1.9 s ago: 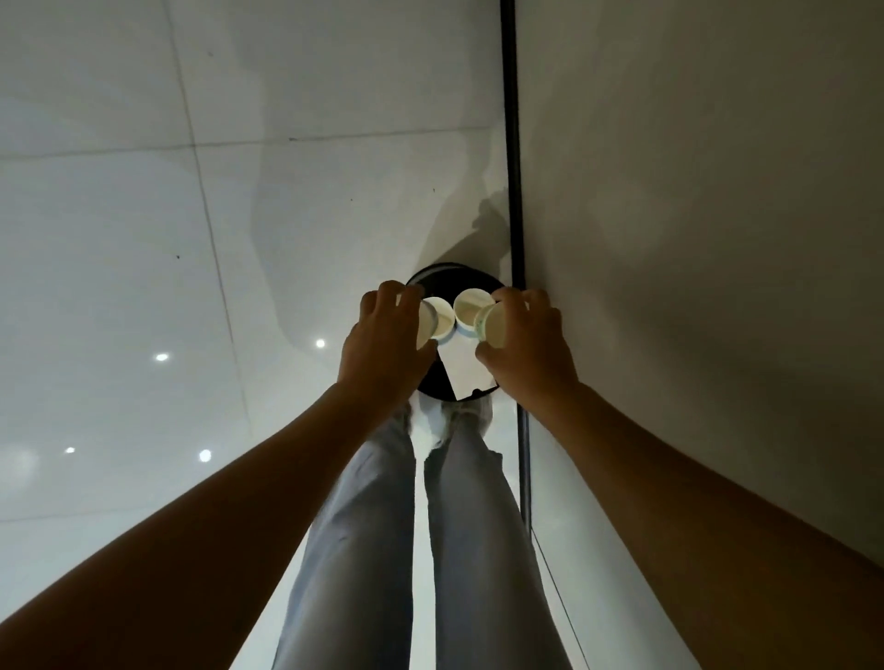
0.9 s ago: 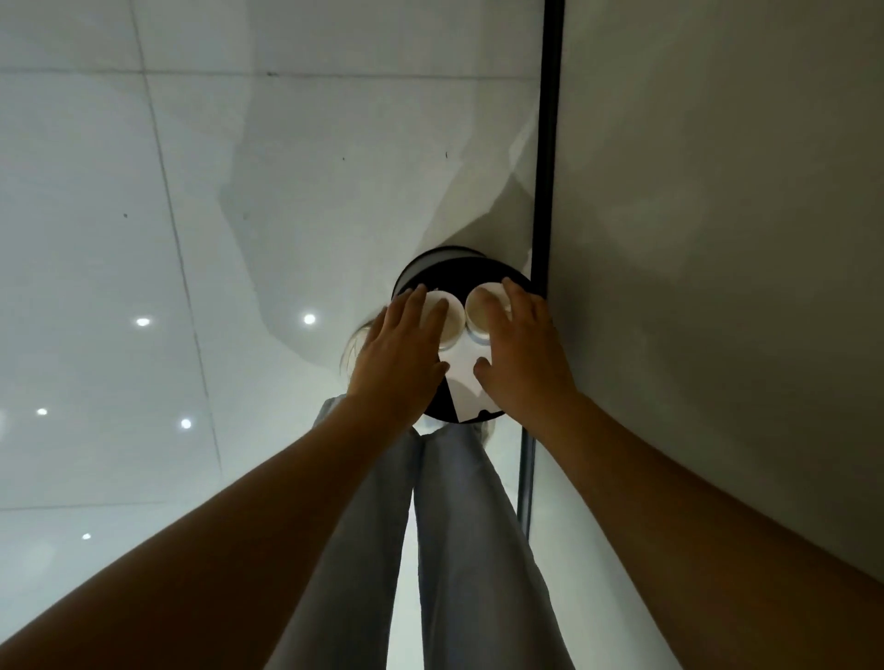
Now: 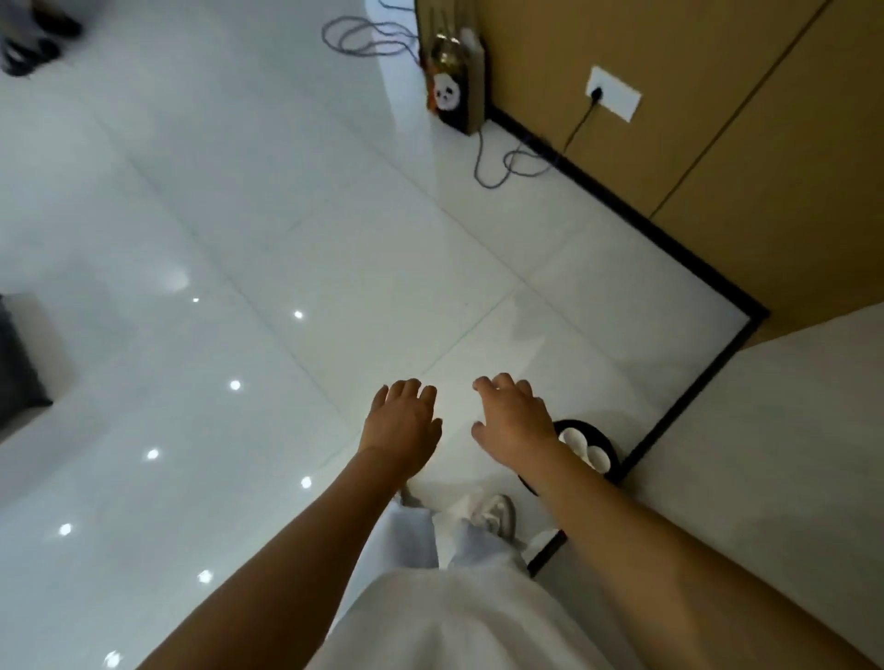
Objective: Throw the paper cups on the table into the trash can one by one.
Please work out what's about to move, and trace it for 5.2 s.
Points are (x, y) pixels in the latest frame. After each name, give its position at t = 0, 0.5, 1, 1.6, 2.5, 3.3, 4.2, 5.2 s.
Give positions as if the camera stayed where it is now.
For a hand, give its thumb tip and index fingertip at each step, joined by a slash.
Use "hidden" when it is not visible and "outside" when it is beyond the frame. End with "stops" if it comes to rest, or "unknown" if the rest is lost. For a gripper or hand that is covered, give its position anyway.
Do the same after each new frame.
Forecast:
left hand: (440, 414)/(431, 384) (18, 577)/(11, 546) outside outside outside outside outside outside
right hand: (477, 416)/(477, 380) (73, 529)/(64, 489) outside outside outside outside outside outside

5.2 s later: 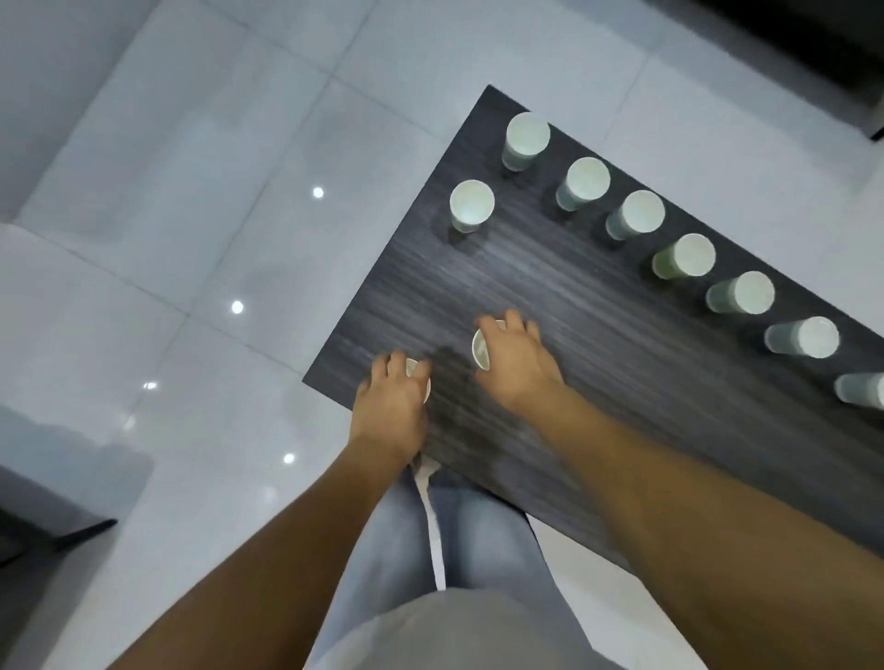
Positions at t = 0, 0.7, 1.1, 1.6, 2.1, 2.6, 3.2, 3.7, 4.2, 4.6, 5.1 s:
white paper cup: (412, 381) outside outside outside outside outside outside outside outside outside outside
white paper cup: (492, 347) outside outside outside outside outside outside outside outside outside outside
left hand: (423, 401)/(427, 355) outside outside outside outside outside outside outside outside outside outside
right hand: (485, 369)/(481, 322) outside outside outside outside outside outside outside outside outside outside

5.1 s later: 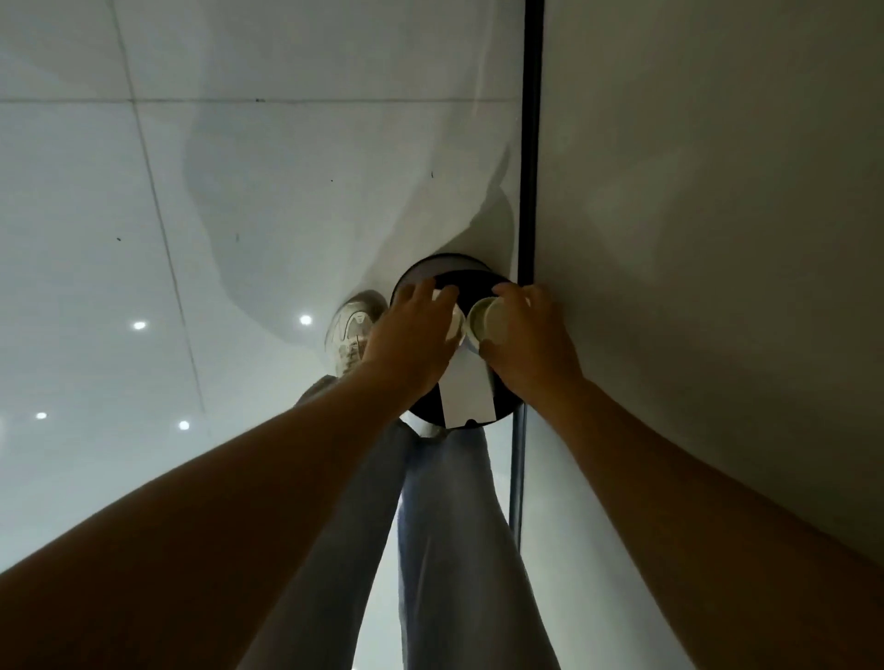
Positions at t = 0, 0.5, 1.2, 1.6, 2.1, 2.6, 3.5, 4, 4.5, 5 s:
left hand: (459, 334)/(454, 276) (445, 358)/(440, 287) outside unknown
right hand: (478, 340)/(496, 281) (466, 353)/(477, 288) unknown

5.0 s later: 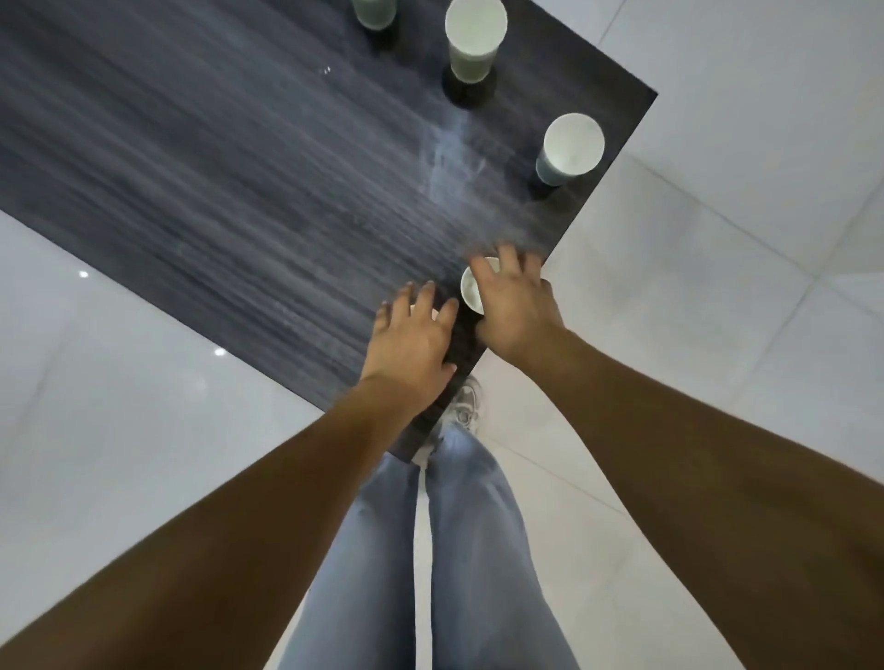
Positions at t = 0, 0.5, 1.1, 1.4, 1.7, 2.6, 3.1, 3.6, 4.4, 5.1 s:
white paper cup: (421, 325) (421, 337) (525, 640) outside outside outside outside outside outside outside
white paper cup: (485, 286) (517, 351) outside outside outside outside outside outside outside outside
left hand: (451, 356)/(449, 290) (417, 370)/(440, 313) outside outside outside outside outside outside outside outside
right hand: (486, 320)/(474, 254) (496, 375)/(519, 310) outside outside outside outside outside outside outside outside

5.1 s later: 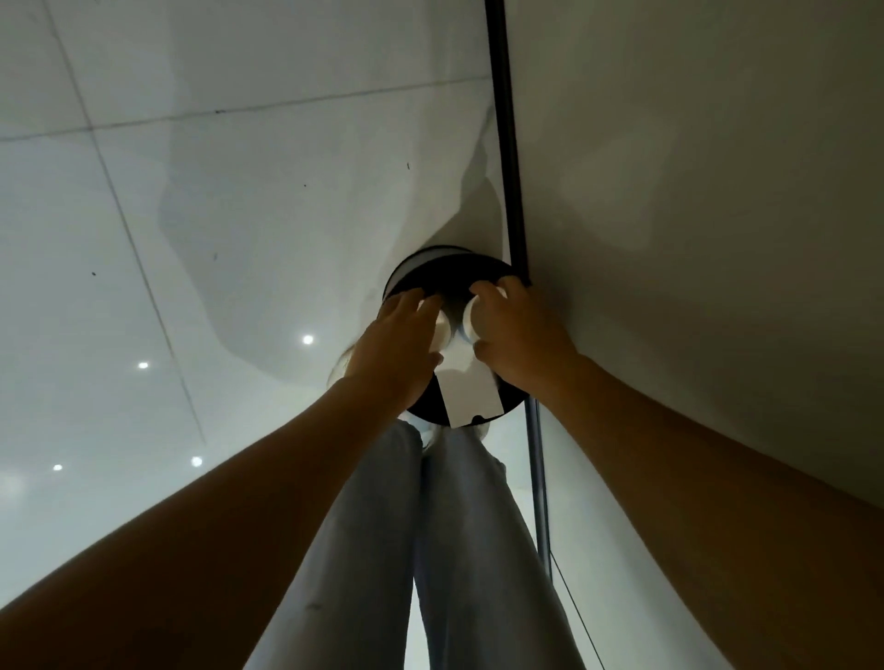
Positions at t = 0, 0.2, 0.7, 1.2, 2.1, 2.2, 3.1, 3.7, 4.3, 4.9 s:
left hand: (443, 351)/(438, 287) (438, 353)/(434, 278) outside/(91, 542) unknown
right hand: (475, 338)/(474, 277) (471, 342)/(470, 271) (274, 631)/(275, 467) unknown

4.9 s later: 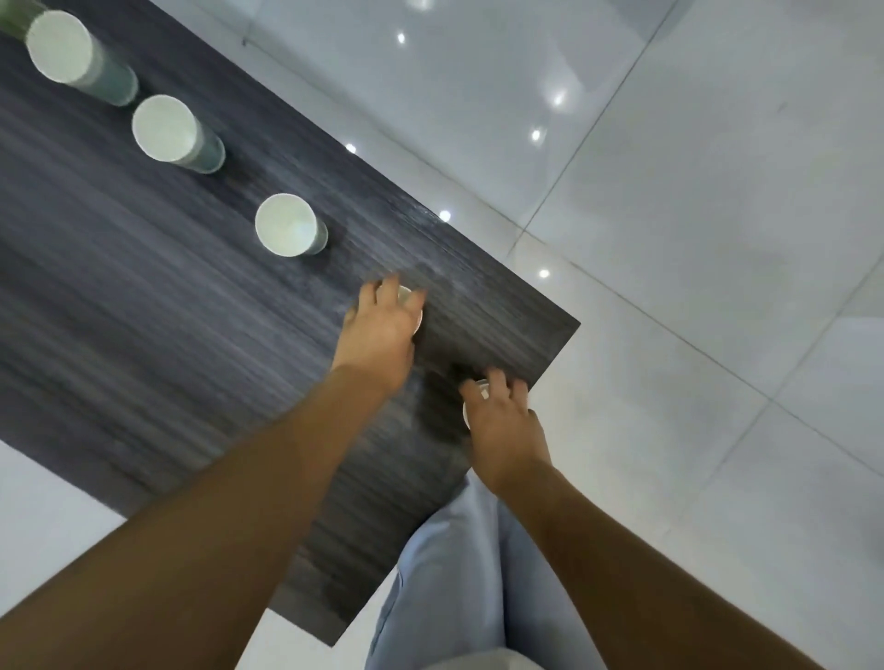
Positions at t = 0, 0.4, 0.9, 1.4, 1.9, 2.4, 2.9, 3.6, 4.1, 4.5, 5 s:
white and green paper cup: (402, 311) (478, 412) outside outside outside outside outside outside outside outside outside
white paper cup: (483, 407) (574, 497) outside outside outside outside outside outside outside outside outside
left hand: (404, 338)/(418, 285) (483, 455)/(505, 388) outside outside outside outside outside outside outside outside outside
right hand: (471, 435)/(464, 378) (559, 534)/(564, 462) outside outside outside outside outside outside outside outside outside

